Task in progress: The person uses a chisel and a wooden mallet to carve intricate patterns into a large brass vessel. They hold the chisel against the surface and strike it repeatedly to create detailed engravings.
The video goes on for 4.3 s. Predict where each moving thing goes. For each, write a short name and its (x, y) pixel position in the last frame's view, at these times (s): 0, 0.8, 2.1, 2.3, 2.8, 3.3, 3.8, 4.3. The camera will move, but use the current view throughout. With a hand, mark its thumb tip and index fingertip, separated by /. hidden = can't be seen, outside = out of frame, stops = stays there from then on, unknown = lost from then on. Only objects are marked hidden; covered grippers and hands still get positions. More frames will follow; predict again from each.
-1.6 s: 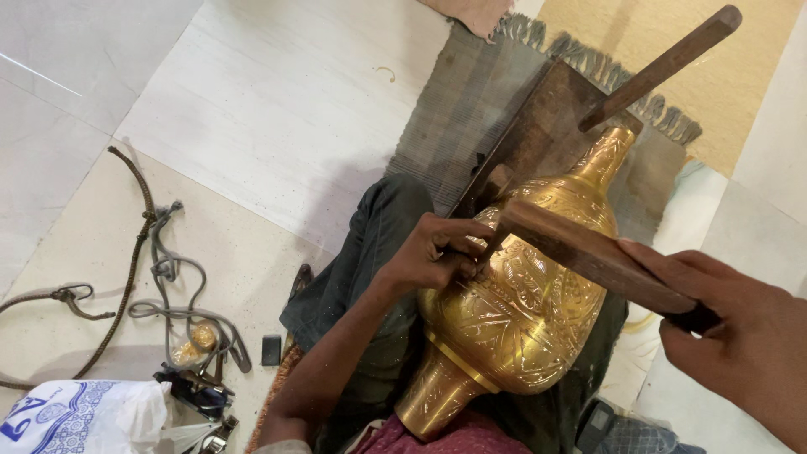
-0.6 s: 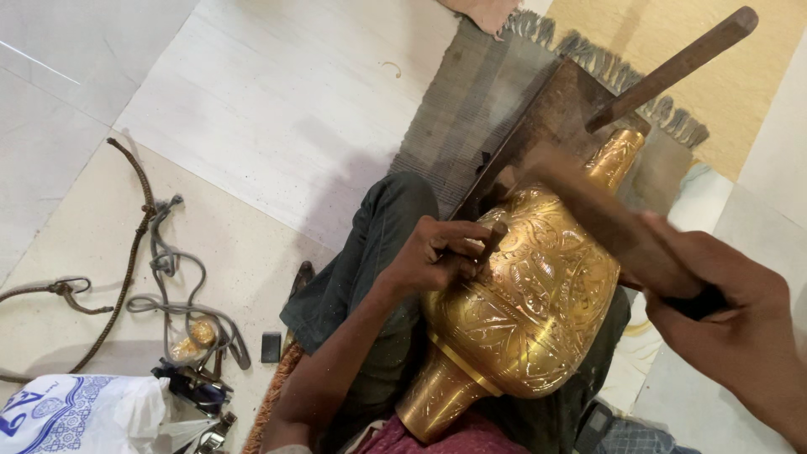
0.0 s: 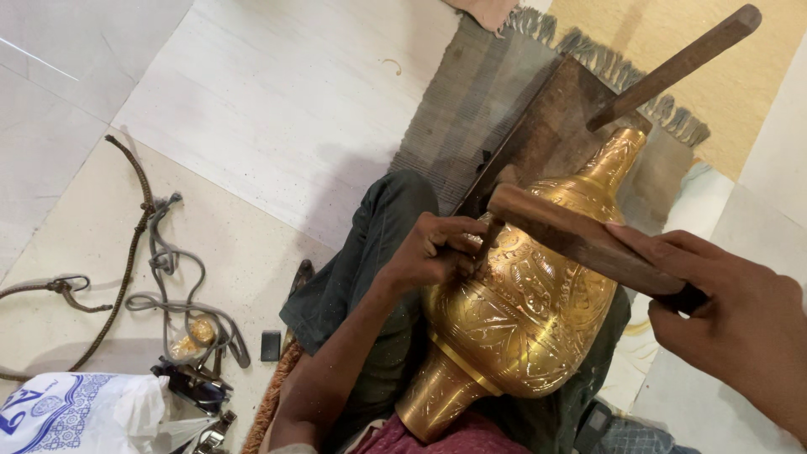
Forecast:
engraved brass vessel: (522, 288) (522, 288) (515, 276) (515, 276) (533, 279) (535, 283) (531, 277) (539, 278)
small metal chisel: (487, 243) (478, 242) (462, 196) (460, 197) (481, 180) (464, 172) (451, 168) (499, 249)
wooden mallet stick: (593, 247) (603, 213) (622, 355) (622, 355) (622, 355) (622, 355) (622, 355) (630, 346)
left hand: (462, 256)/(493, 228) (465, 257)/(486, 227) (492, 165)/(496, 173) (494, 164)/(494, 193) (517, 197)/(471, 182) (487, 173)/(478, 188) (469, 170)/(473, 179) (478, 280)/(506, 267)
right hand: (656, 314)/(617, 231) (626, 277)/(608, 189) (620, 308)/(618, 284) (600, 289)/(566, 268) (559, 260)/(529, 245) (552, 249)/(521, 232) (573, 265)/(548, 242) (598, 356)/(609, 344)

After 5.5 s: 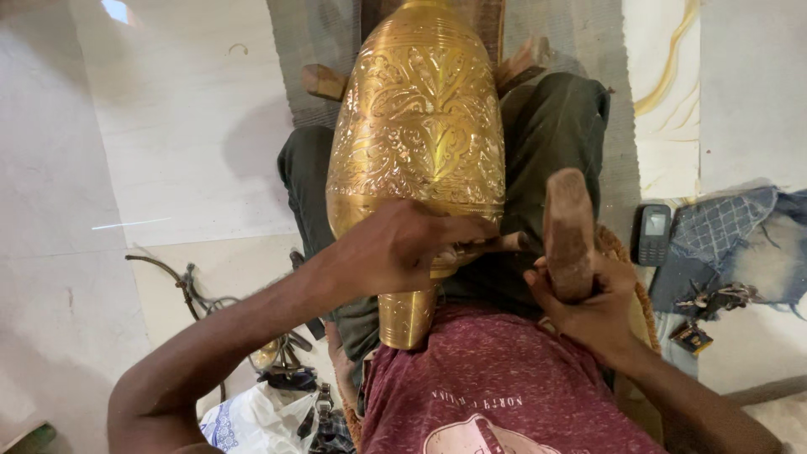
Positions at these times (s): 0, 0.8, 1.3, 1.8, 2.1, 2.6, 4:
small metal chisel: (487, 246) (499, 270) (496, 270) (497, 271) (498, 270) stops
wooden mallet stick: (569, 240) (662, 307) (569, 282) (606, 301) (696, 328) (649, 319) (639, 315)
left hand: (442, 261)/(491, 234) (467, 250)/(510, 254) (481, 256)/(512, 256) (479, 257)/(511, 251) (474, 245)/(512, 252) stops
right hand: (532, 279)/(540, 271) (565, 259)/(575, 258) (543, 293)/(566, 262) (565, 264)/(574, 255) (568, 268)/(583, 263) (553, 259)/(567, 249) (538, 266)/(557, 257)

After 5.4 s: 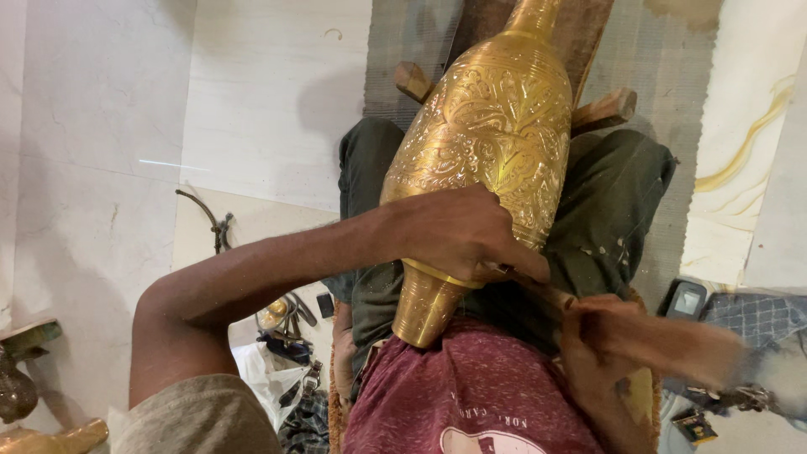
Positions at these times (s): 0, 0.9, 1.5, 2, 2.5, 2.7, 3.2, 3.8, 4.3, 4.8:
small metal chisel: (530, 285) (530, 281) (526, 277) (530, 280) (528, 279) (519, 271) (527, 276) (526, 267) (517, 257) (437, 181)
wooden mallet stick: (658, 344) (609, 317) (591, 297) (663, 356) (604, 320) (583, 300) (674, 336) (709, 339) (584, 283) (585, 252)
left hand: (508, 270)/(542, 275) (514, 279)/(548, 279) (516, 272)/(546, 275) (512, 277)/(539, 271) (509, 270)/(544, 269) (503, 269)/(539, 269) (491, 264)/(539, 268) (487, 246)/(541, 259) (484, 253)/(537, 253) (447, 205)/(447, 181)
right hand: (577, 302)/(591, 303) (551, 310)/(561, 324) (560, 308)/(573, 304) (578, 291)/(605, 294) (556, 312)/(564, 316) (568, 307)/(598, 290) (573, 301)/(593, 301) (588, 295)/(608, 298) (563, 321)/(577, 303) (523, 282)/(539, 270)

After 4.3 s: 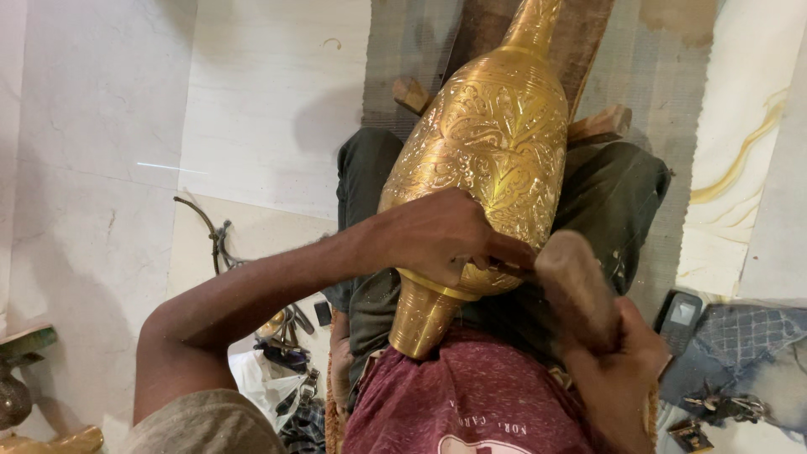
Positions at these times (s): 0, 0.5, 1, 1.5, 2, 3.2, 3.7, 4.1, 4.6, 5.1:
small metal chisel: (513, 270) (434, 195) (451, 248) (451, 251) (454, 265) (461, 265) (473, 251) (468, 262) (485, 255) hidden
wooden mallet stick: (580, 295) (582, 264) (564, 227) (427, 142) (430, 212) (477, 229) (491, 196) (492, 225) (574, 184) (513, 247)
left hand: (480, 266)/(534, 267) (444, 218)/(444, 195) (447, 248)/(451, 234) (439, 260)/(441, 236) (441, 264)/(449, 248) (439, 266)/(459, 247) (441, 261)/(463, 242) (440, 265)/(467, 246) (447, 260)/(474, 243) (454, 261)/(485, 254)
right hand: (559, 333)/(574, 315) (520, 293)/(535, 281) (552, 292)/(572, 257) (566, 276)/(577, 235) (568, 284)/(579, 235) (597, 297)/(608, 259) (577, 290)/(586, 247) (593, 288)/(600, 239) (592, 298)/(605, 259) (597, 317)/(602, 271)

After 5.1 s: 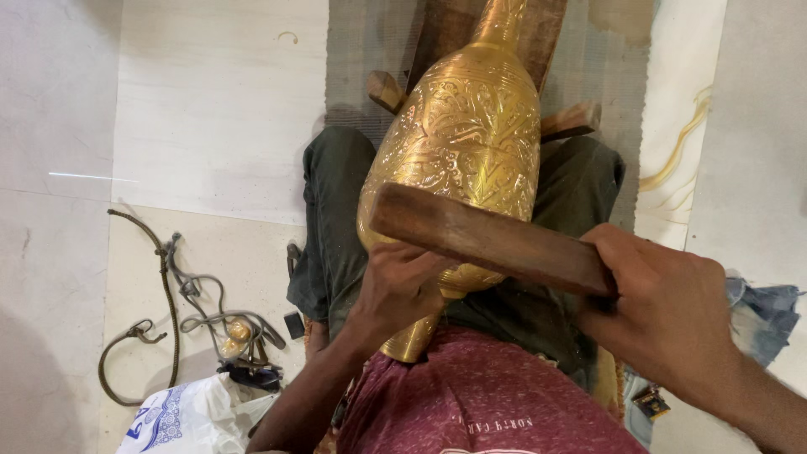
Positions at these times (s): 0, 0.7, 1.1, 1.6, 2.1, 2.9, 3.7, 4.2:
small metal chisel: hidden hidden hidden hidden hidden (492, 234) (502, 302) (492, 308)
wooden mallet stick: (494, 242) (508, 256) (500, 267) (478, 266) (472, 271) (541, 267) (578, 321) (571, 352)
left hand: (435, 260)/(467, 250) (428, 275)/(441, 277) (427, 269)/(440, 269) (439, 284)/(438, 267) (440, 283)/(435, 267) (475, 259)/(499, 220) (481, 266)/(521, 292) (477, 284)/(501, 305)
right hand: (578, 304)/(581, 260) (592, 310)/(592, 261) (595, 309)/(588, 260) (579, 306)/(576, 262) (569, 309)/(575, 270) (478, 305)/(494, 284) (508, 294)/(532, 286) (544, 296)/(559, 281)

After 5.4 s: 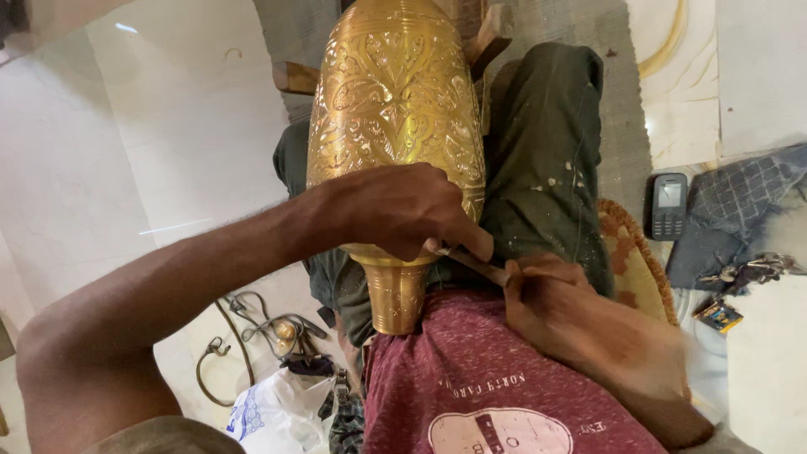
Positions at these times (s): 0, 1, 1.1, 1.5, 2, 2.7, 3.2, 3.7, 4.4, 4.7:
small metal chisel: (473, 262) (469, 256) (474, 259) (471, 257) (476, 257) (475, 251) (476, 252) (481, 254) (481, 249) (480, 244)
wooden mallet stick: (605, 334) (572, 295) (663, 351) (619, 313) (638, 319) (569, 276) (575, 292) (639, 293) (642, 269) (578, 249)
left hand: (446, 242)/(476, 252) (429, 238)/(472, 253) (435, 235)/(491, 243) (427, 242)/(492, 245) (421, 244)/(480, 246) (421, 242)/(486, 235) (430, 241)/(478, 239) (420, 243)/(489, 237) (431, 230)/(493, 234) (442, 211)/(494, 229)
right hand: (486, 227)/(503, 219) (487, 224)/(505, 220) (494, 216)/(522, 213) (480, 249)/(493, 250) (480, 236)/(493, 256) (491, 228)/(502, 226) (476, 237)/(488, 215) (477, 229)/(492, 227) (496, 232)/(510, 209) (492, 241)/(506, 232)

